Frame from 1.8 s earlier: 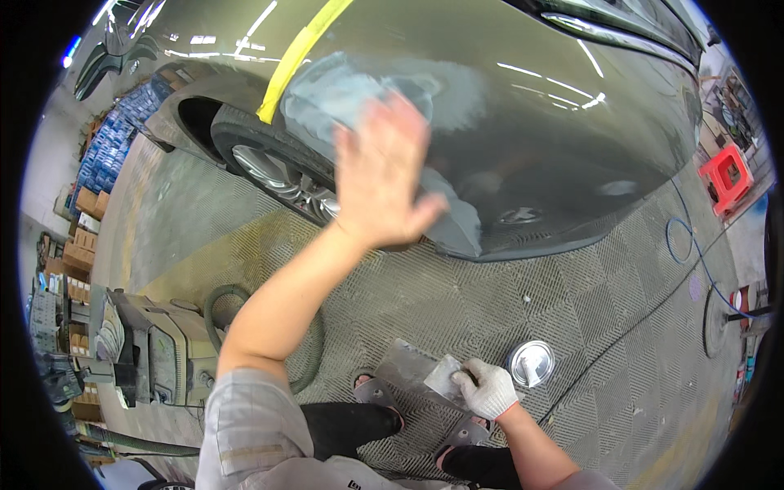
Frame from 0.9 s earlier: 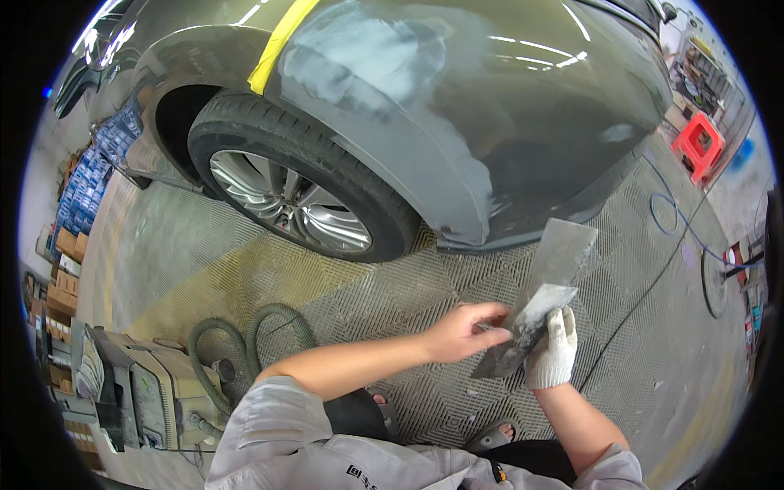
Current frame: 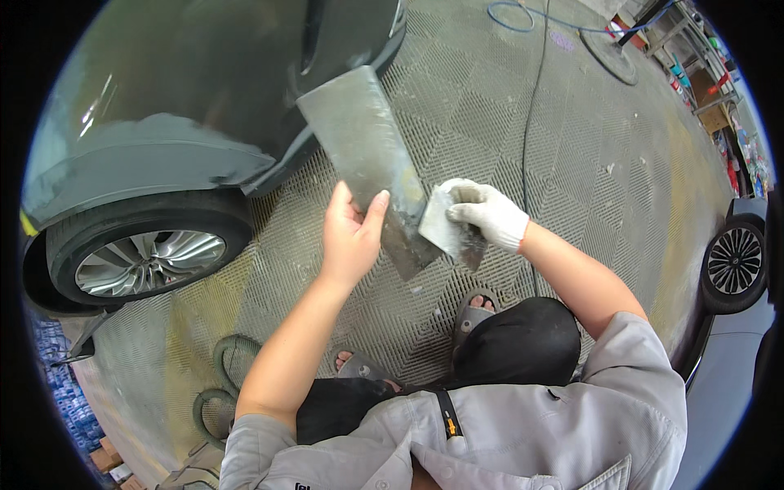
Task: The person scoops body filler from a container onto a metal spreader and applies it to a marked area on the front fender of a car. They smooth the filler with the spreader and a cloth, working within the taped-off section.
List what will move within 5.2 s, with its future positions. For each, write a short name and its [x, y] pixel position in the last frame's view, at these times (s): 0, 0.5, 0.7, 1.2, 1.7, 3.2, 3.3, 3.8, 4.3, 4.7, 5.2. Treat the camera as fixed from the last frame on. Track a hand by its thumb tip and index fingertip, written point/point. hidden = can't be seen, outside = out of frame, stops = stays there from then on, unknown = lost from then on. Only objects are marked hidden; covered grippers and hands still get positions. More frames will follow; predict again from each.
long metal mixing plate: [371, 165] [392, 227] [375, 237] [364, 246] [360, 247] [403, 269] [404, 268] [426, 233] [420, 238] [404, 267] [410, 253]
small metal spreader: [448, 227] [415, 253] [405, 264] [392, 269] [388, 271] [451, 208] [452, 208] [482, 202] [471, 221] [454, 198] [471, 213]
round metal can lid: [460, 207] [460, 207] [460, 207] [460, 207] [450, 205] [475, 163] stops
small white hardener tube: [461, 208] [461, 208] [455, 205] [487, 171] [502, 139] stops
left hand: [388, 195]/[382, 179] [405, 256]/[394, 236] [392, 272]/[381, 254] [382, 276]/[372, 266] [378, 278]/[366, 267] [394, 259]/[398, 258] [395, 259]/[399, 258] [416, 223]/[418, 218] [400, 230]/[403, 224] [387, 258]/[391, 252] [398, 246]/[402, 241]
right hand: [448, 213]/[438, 201] [420, 218]/[416, 219] [452, 197]/[463, 198] [445, 222]/[456, 177] [452, 237]/[448, 186] [457, 229]/[457, 228] [461, 231]/[461, 229] [498, 216]/[489, 203] [483, 231]/[471, 220] [452, 222]/[455, 221] [479, 221]/[476, 215]

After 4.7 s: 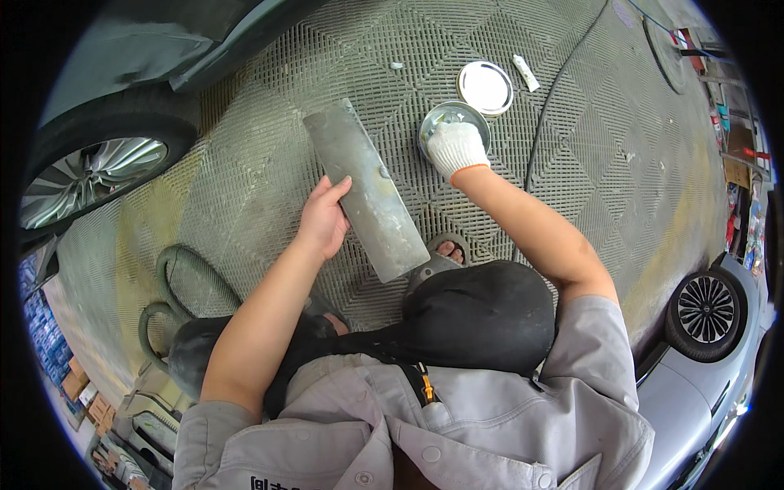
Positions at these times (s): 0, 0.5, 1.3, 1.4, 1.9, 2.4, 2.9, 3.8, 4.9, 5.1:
long metal mixing plate: [368, 191] [379, 175] [422, 107] [418, 97] [425, 115] [434, 137] [338, 172] [339, 183] stops
small metal spreader: [450, 120] [466, 144] [516, 150] [494, 160] [478, 137] [470, 154] hidden hidden hidden hidden
round metal can lid: [486, 88] [486, 88] [486, 88] [486, 88] [486, 88] [486, 88] [475, 88] [457, 142] [446, 153] [446, 153]
small white hardener tube: [526, 73] [526, 73] [526, 73] [526, 73] [526, 73] [526, 73] [526, 73] [526, 73] [511, 68] [505, 80]
left hand: [348, 177]/[356, 168] [365, 164]/[372, 157] [413, 112]/[419, 108] [412, 112]/[417, 106] [416, 111]/[421, 111] [420, 136]/[429, 141] [321, 174]/[331, 169] [322, 178]/[328, 177] stops
right hand: [441, 147]/[443, 147] [474, 156]/[472, 148] [530, 162]/[527, 154] [512, 168]/[504, 158] [489, 160]/[488, 135] [470, 142]/[464, 140] [477, 65]/[495, 52] [446, 172]/[449, 174] [510, 65]/[516, 70] [500, 80]/[512, 79]

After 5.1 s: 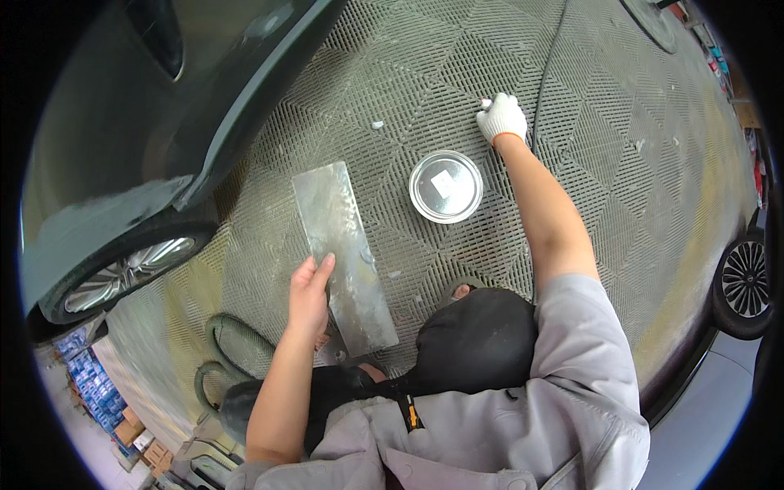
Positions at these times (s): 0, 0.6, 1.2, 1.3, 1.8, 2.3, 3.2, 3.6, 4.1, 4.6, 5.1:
long metal mixing plate: [344, 257] [342, 246] [340, 248] [340, 249] [340, 251] [343, 248] [91, 173] [76, 196] [101, 209] [115, 158] [74, 199]
small metal spreader: hidden hidden [294, 211] [293, 212] [289, 212] [300, 180] [370, 41] [238, 210] [205, 221] [212, 209] [302, 177]
small white hardener tube: [489, 105] [379, 197] [373, 204] [372, 204] [368, 207] [386, 190] [438, 199] stops
left hand: [329, 258]/[337, 252] [318, 232]/[335, 226] [317, 232]/[336, 232] [316, 233]/[336, 232] [318, 234]/[337, 234] [315, 229]/[336, 227] [121, 263]/[121, 219] [97, 249]/[99, 221] [107, 255]/[110, 206] [139, 228]/[130, 191] [96, 246]/[90, 208]
right hand: [485, 107]/[497, 101] [377, 195]/[382, 182] [371, 200]/[382, 187] [372, 200]/[383, 188] [368, 202]/[383, 192] [398, 187]/[407, 184] [381, 29]/[367, 10] [231, 206]/[246, 169] [242, 305]/[191, 194] [251, 264]/[182, 206] [305, 169]/[300, 154]

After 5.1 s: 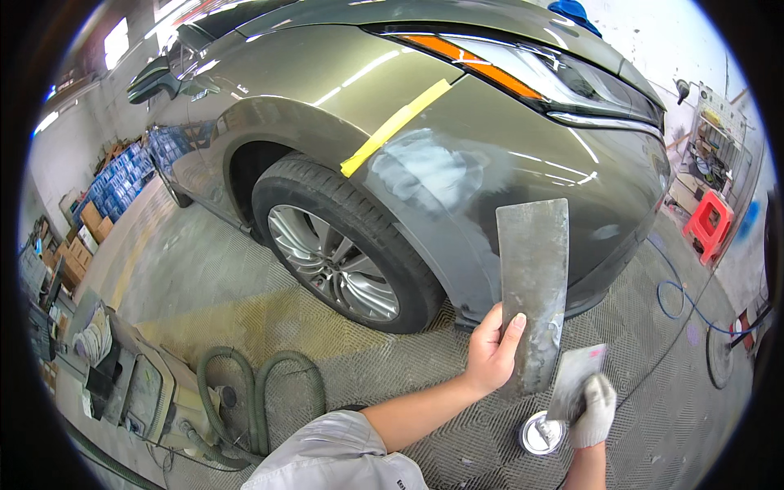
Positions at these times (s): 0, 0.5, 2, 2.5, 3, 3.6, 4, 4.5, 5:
long metal mixing plate: [533, 292] [565, 337] [565, 314] [539, 306] [538, 311] [565, 329] [541, 314] [544, 319] [555, 314]
small metal spreader: [575, 382] [599, 372] [579, 378] [574, 364] [558, 371] [602, 371] [567, 368] [566, 372] [556, 378]
left hand: [518, 318]/[527, 302] [552, 350]/[562, 335] [545, 345]/[552, 334] [525, 325]/[533, 311] [523, 329]/[529, 319] [547, 350]/[551, 342] [526, 326]/[532, 314] [528, 334]/[535, 323] [535, 336]/[540, 326]
right hand: [587, 382]/[574, 375] [607, 384]/[609, 361] [597, 373]/[592, 366] [556, 387]/[579, 357] [540, 394]/[559, 363] [615, 373]/[609, 362] [549, 391]/[573, 360] [541, 393]/[565, 360] [576, 373]/[567, 369]

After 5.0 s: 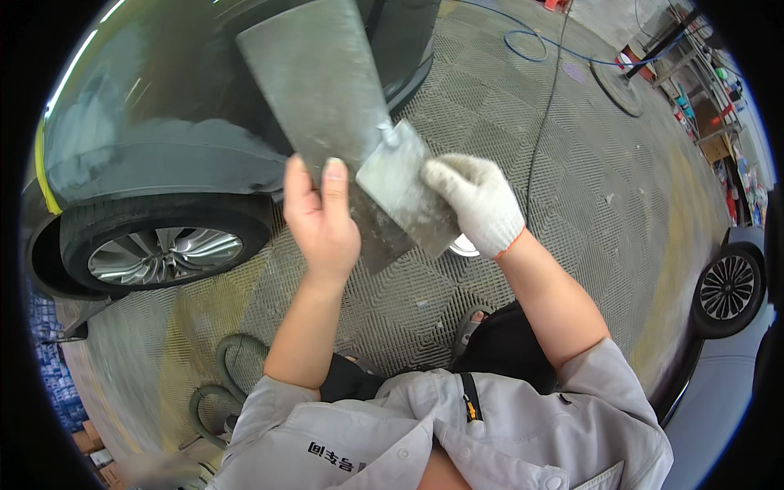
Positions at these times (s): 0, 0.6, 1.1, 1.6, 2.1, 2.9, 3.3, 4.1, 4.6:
long metal mixing plate: [336, 120] [317, 128] [318, 134] [366, 129] [322, 140] [279, 135] [353, 151] [346, 143] [339, 123]
small metal spreader: [410, 186] [423, 147] [410, 179] [430, 163] [419, 156] [432, 159] [454, 144] [415, 175] [422, 150]
left hand: [328, 163]/[330, 146] [305, 159]/[306, 141] [305, 163]/[307, 149] [360, 170]/[358, 153] [313, 159]/[314, 145] [271, 164]/[268, 143] [340, 167]/[339, 145] [334, 166]/[332, 151] [338, 165]/[330, 149]
right hand: [428, 167]/[420, 166] [419, 188]/[429, 136] [402, 214]/[409, 170] [451, 148]/[439, 147] [419, 190]/[426, 143] [443, 160]/[431, 149] [470, 150]/[457, 118] [403, 211]/[405, 161] [411, 196]/[424, 146]

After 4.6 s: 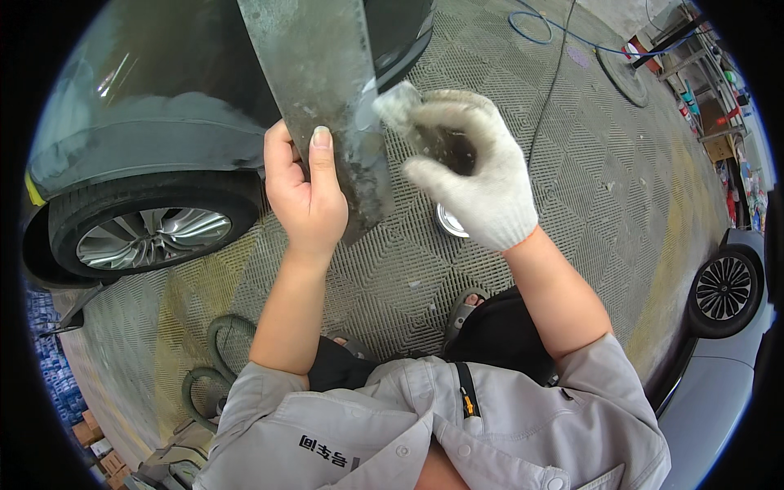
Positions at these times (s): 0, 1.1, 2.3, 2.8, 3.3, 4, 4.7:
long metal mixing plate: [326, 92] [338, 115] [322, 89] [327, 115] [387, 182] [406, 126] [369, 107]
small metal spreader: [416, 120] [414, 142] [411, 159] [406, 150] [447, 174] [505, 136] [418, 163]
left hand: [323, 136]/[316, 119] [330, 146]/[324, 122] [330, 140]/[318, 116] [309, 139]/[304, 117] [383, 131]/[400, 145] [401, 144]/[397, 138] [369, 134]/[368, 122]
right hand: [402, 170]/[419, 117] [402, 184]/[405, 119] [429, 141]/[421, 136] [400, 194]/[399, 135] [475, 180]/[459, 151] [527, 128]/[516, 110] [428, 203]/[428, 142]

